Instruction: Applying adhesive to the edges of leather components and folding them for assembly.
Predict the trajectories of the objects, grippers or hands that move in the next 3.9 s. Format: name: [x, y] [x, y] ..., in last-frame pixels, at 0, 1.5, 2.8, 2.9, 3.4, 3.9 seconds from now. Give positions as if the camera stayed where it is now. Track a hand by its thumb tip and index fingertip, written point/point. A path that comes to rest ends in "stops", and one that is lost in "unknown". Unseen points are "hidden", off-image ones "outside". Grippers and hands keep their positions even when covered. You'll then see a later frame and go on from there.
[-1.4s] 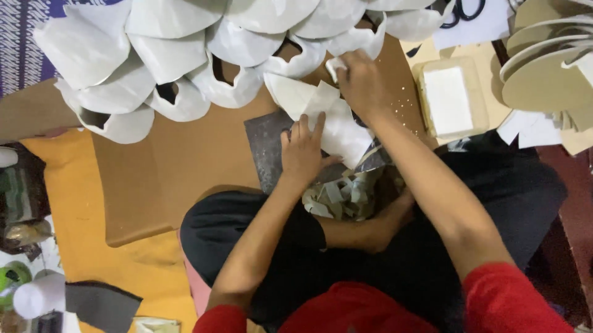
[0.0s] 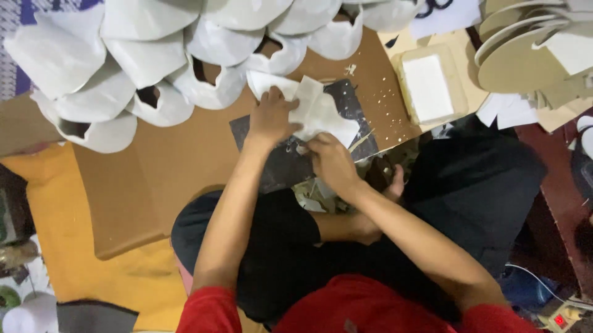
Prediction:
white leather shoe upper: [312, 107] [311, 106] [310, 103] [312, 102] [327, 101] [341, 134]
small folded white glue applicator pad: [303, 148] [353, 118] [344, 80] [354, 84] [386, 117] [371, 124]
left hand: [298, 121]/[297, 100] [317, 147]/[314, 119] [308, 137]/[319, 115] [310, 137]/[326, 117] [314, 113]/[328, 97] [320, 163]/[344, 87]
right hand: [311, 147]/[306, 145] [356, 126]/[352, 122] [346, 84]/[346, 77] [356, 86]/[358, 79] [376, 117]/[371, 104] [361, 125]/[359, 110]

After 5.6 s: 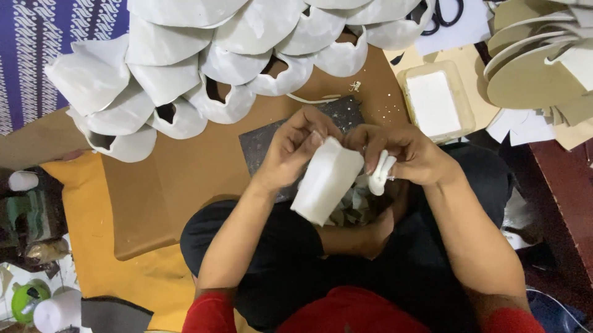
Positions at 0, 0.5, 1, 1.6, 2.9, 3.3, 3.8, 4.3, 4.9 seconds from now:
white leather shoe upper: [327, 179] [344, 184] [346, 125] [302, 127] [304, 148] [314, 155] [316, 156] [328, 156] [331, 161]
small folded white glue applicator pad: [381, 172] [413, 158] [394, 95] [343, 166] [349, 156] [334, 154] [334, 157] [348, 155] [348, 160]
left hand: [321, 136]/[329, 133] [320, 141]/[331, 109] [274, 102]/[290, 116] [294, 112]/[272, 86] [285, 117]/[291, 99] [308, 118]/[303, 116] [308, 123]/[286, 107] [313, 110]/[306, 109] [321, 141]/[323, 130]
right hand: [380, 177]/[363, 172] [410, 164]/[398, 161] [391, 103]/[389, 101] [352, 161]/[344, 153] [351, 158]/[344, 151] [337, 154]/[338, 149] [336, 160]/[337, 150] [347, 156]/[350, 147] [344, 163]/[351, 157]

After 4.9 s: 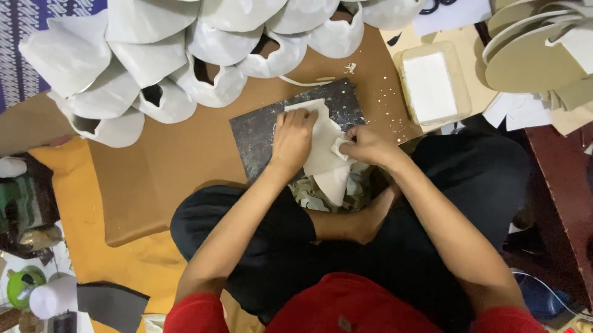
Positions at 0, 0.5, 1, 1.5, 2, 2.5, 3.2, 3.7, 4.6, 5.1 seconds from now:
white leather shoe upper: [324, 148] [327, 146] [324, 143] [323, 143] [310, 153] [316, 150] [317, 149] [317, 135] [315, 136] [313, 147]
small folded white glue applicator pad: [342, 147] [437, 76] [430, 69] [408, 82] [300, 118] [317, 115] hidden hidden hidden [311, 143]
left hand: [315, 127]/[317, 116] [326, 158]/[318, 128] [327, 160]/[304, 133] [316, 163]/[305, 142] [312, 165]/[299, 144] [314, 167]/[300, 147] [317, 171]/[300, 144] stops
right hand: [337, 151]/[345, 144] [443, 76]/[448, 78] [431, 75]/[436, 77] [415, 87]/[419, 83] [302, 122]/[305, 115] [319, 115]/[318, 108] [327, 135]/[328, 131] [336, 163]/[339, 163] [329, 151]/[328, 147] [316, 140]/[315, 139]

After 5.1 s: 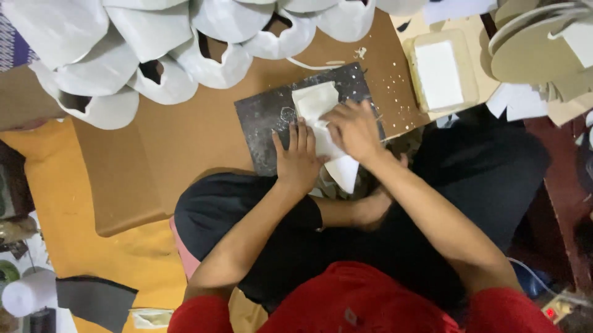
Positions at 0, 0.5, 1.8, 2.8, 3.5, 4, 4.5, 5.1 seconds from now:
white leather shoe upper: [322, 130] [328, 133] [326, 120] [334, 121] [331, 124] [332, 132] [336, 126] [330, 126]
small folded white glue applicator pad: [322, 125] hidden hidden [305, 146] [302, 155] [299, 162] [291, 128] [351, 97]
left hand: [328, 157]/[309, 129] [327, 155]/[309, 128] [311, 118]/[306, 104] [309, 140]/[307, 100] [313, 152]/[307, 100] [288, 123]/[309, 100] [275, 112]/[305, 101] [309, 128]/[303, 97]
right hand: [327, 122]/[326, 121] [299, 85]/[300, 88] [330, 133]/[328, 128] [307, 160]/[308, 156] [357, 122]/[358, 119] [306, 165]/[300, 158] [299, 129]/[299, 130] [351, 104]/[356, 102]

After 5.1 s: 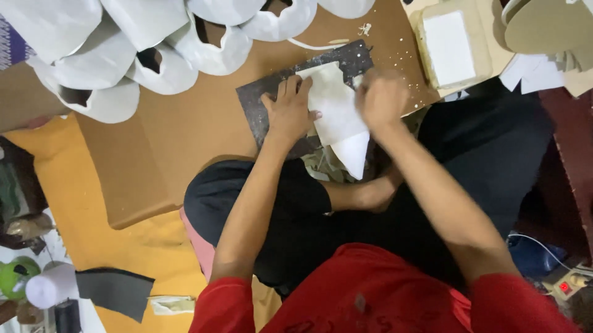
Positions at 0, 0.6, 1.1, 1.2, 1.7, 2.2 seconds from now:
small folded white glue applicator pad: [358, 82] [328, 130] [340, 134] [332, 140] [376, 123] [364, 98]
left hand: [316, 116]/[309, 84] [315, 137]/[309, 85] [324, 143]/[309, 85] stops
right hand: [358, 89]/[363, 87] [329, 132]/[333, 128] [344, 130]/[350, 128] [339, 139]/[342, 137] [382, 122]/[390, 124] [364, 97]/[365, 94]

